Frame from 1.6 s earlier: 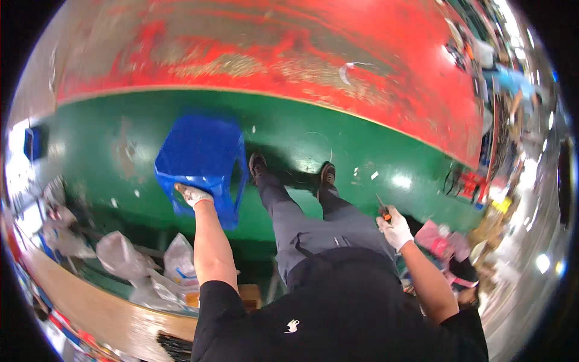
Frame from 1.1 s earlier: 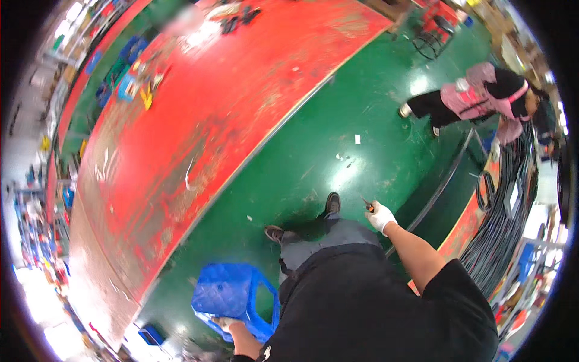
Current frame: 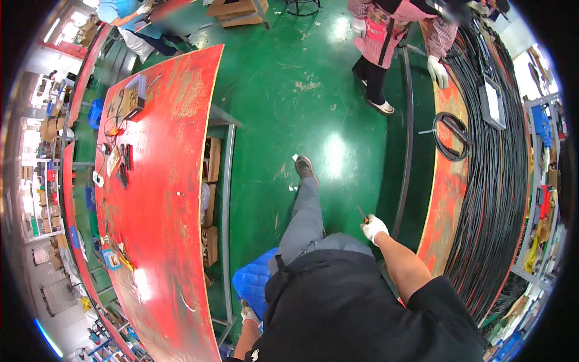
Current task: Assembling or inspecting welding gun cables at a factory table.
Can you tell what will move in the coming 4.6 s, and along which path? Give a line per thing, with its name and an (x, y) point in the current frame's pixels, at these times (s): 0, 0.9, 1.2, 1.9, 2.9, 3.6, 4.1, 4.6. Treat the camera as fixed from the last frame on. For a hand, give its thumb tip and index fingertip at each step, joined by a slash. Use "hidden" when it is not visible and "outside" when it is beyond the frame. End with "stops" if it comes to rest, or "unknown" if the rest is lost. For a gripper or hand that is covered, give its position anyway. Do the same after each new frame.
blue plastic stool: (255, 279) (254, 235) hidden hidden hidden hidden hidden hidden
orange-handled needle-nose pliers: (365, 218) (366, 113) (355, 98) (326, 59) (317, 26) (281, 3) outside outside
left hand: (242, 299)/(254, 302) (260, 242)/(259, 257) unknown
right hand: (364, 225)/(369, 221) (363, 109)/(364, 116) (356, 100)/(360, 102) (327, 59)/(332, 62) (314, 28)/(321, 29) (280, 3)/(283, 5) outside/(315, 3) outside

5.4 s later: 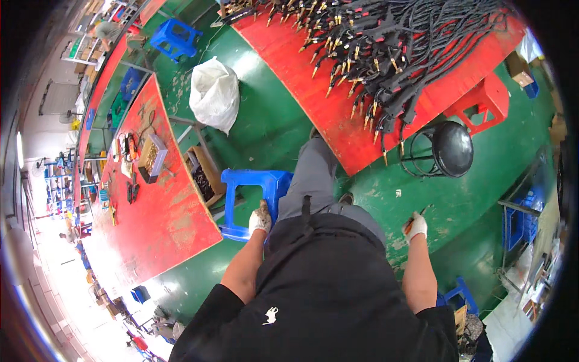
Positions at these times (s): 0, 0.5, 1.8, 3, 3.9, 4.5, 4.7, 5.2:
blue plastic stool: (258, 195) (237, 160) hidden hidden hidden hidden hidden hidden
orange-handled needle-nose pliers: (413, 222) (435, 206) (321, 117) (339, 104) (330, 85) (327, 83) (333, 97) (330, 86)
left hand: (264, 204)/(265, 207) (252, 165)/(251, 170) (255, 109)/(261, 106) (259, 71)/(259, 69) (287, 49)/(291, 48) (286, 51)/(288, 48) (290, 55)/(293, 54) (301, 75)/(307, 68)
right hand: (417, 211)/(416, 216) (432, 199)/(435, 200) (310, 114)/(315, 109) (333, 101)/(340, 98) (326, 94)/(338, 93) (321, 90)/(329, 90) (324, 96)/(335, 95) (322, 92)/(331, 90)

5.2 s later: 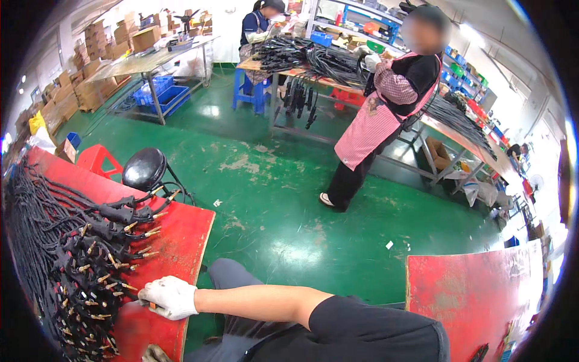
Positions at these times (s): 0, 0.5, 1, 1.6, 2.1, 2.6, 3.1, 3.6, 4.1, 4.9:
orange-handled needle-nose pliers: (145, 302) (148, 296) (159, 287) (156, 276) (157, 274) (154, 277) (146, 271) (148, 277) (169, 289) (142, 283)
left hand: (161, 347)/(154, 346) (167, 350)/(165, 349) (166, 344)/(163, 346) (167, 342)/(164, 343) (169, 343)/(164, 344) (167, 345)/(162, 346) (158, 345)/(155, 345) (154, 353)/(151, 349) (159, 357)/(156, 354) (89, 274)/(80, 262)
right hand: (157, 309)/(149, 299) (157, 302)/(151, 295) (161, 292)/(149, 279) (156, 282)/(148, 269) (157, 279)/(149, 268) (155, 286)/(149, 271) (150, 282)/(141, 263) (152, 286)/(145, 267) (167, 300)/(163, 288) (142, 295)/(145, 295)

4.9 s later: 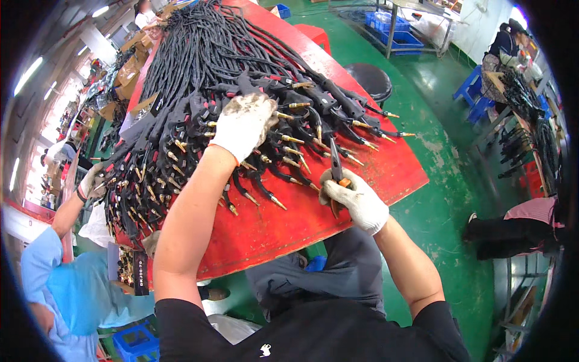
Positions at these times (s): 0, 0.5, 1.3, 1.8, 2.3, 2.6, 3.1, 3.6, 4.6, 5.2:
orange-handled needle-nose pliers: (337, 176) (281, 138) (249, 132) (250, 131) (247, 125) (251, 129) (249, 121) (265, 98) hidden (304, 120)
black welding gun with brass tip: (247, 89) (238, 86) (237, 84) (237, 85) (236, 84) (235, 83) (235, 83) (240, 76) (240, 83) (240, 83)
left hand: (273, 118)/(273, 102) (256, 106)/(260, 94) (256, 114)/(257, 93) (245, 115)/(246, 96) (248, 114)/(247, 100) (244, 111)/(247, 97) (245, 113)/(246, 97) (261, 100)/(247, 80) (262, 110)/(269, 94) (253, 110)/(259, 93)
right hand: (328, 185)/(325, 185) (276, 149)/(270, 154) (245, 139)/(233, 139) (247, 138)/(239, 149) (247, 136)/(236, 143) (248, 138)/(239, 145) (249, 131)/(244, 141) (276, 98)/(263, 110) (328, 116)/(329, 109) (293, 118)/(301, 141)

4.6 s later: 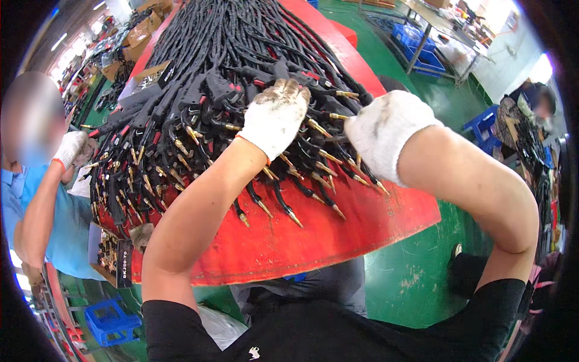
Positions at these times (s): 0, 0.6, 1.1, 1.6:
orange-handled needle-nose pliers: hidden (346, 138) (336, 123) (333, 124)
left hand: (295, 110)/(304, 94) (283, 108)/(294, 90) (289, 109)/(297, 91) (290, 109)/(298, 91)
right hand: (377, 143)/(377, 134) (336, 133)/(337, 159) (322, 131)/(329, 139) (324, 128)/(332, 135)

